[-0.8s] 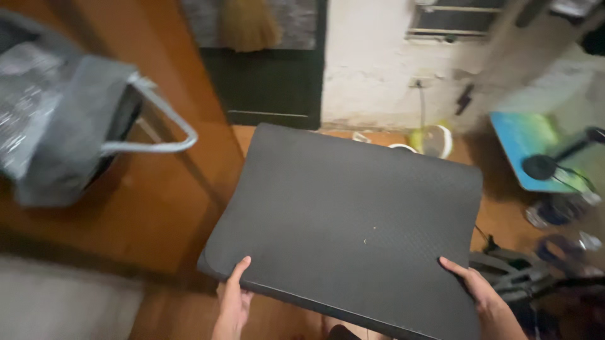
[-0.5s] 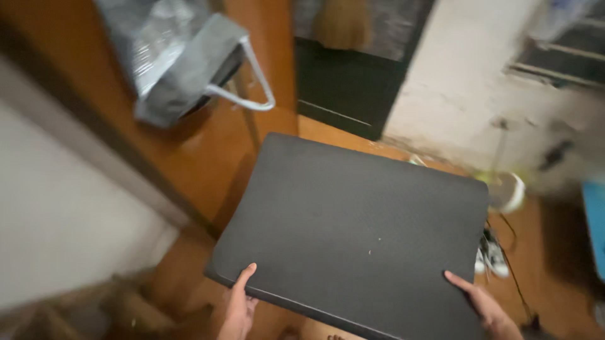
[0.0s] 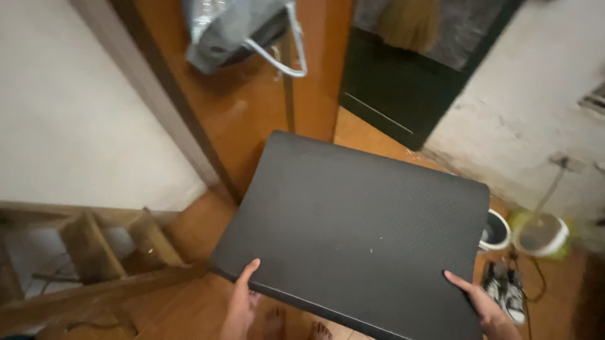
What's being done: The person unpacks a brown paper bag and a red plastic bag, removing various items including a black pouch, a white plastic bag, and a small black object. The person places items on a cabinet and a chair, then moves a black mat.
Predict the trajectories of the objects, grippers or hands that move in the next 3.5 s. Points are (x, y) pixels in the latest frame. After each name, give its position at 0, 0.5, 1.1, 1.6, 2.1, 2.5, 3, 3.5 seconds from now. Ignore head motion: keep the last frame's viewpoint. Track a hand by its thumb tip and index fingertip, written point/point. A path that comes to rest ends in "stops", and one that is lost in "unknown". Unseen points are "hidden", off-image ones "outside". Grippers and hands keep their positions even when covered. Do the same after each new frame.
folded black mat: (353, 236) (392, 265) (408, 279) (409, 273) (328, 216) (239, 227) (101, 228) outside
left hand: (256, 263)/(256, 263) (296, 245)/(296, 246) (315, 237)/(316, 238) (302, 243)/(301, 236) (216, 248)/(221, 248) (129, 297)/(135, 288) (24, 293)/(46, 287) outside
right hand: (447, 274)/(436, 286) outside outside outside (424, 260)/(428, 253) (328, 224)/(334, 209) (198, 201)/(202, 202) (114, 184)/(116, 190)

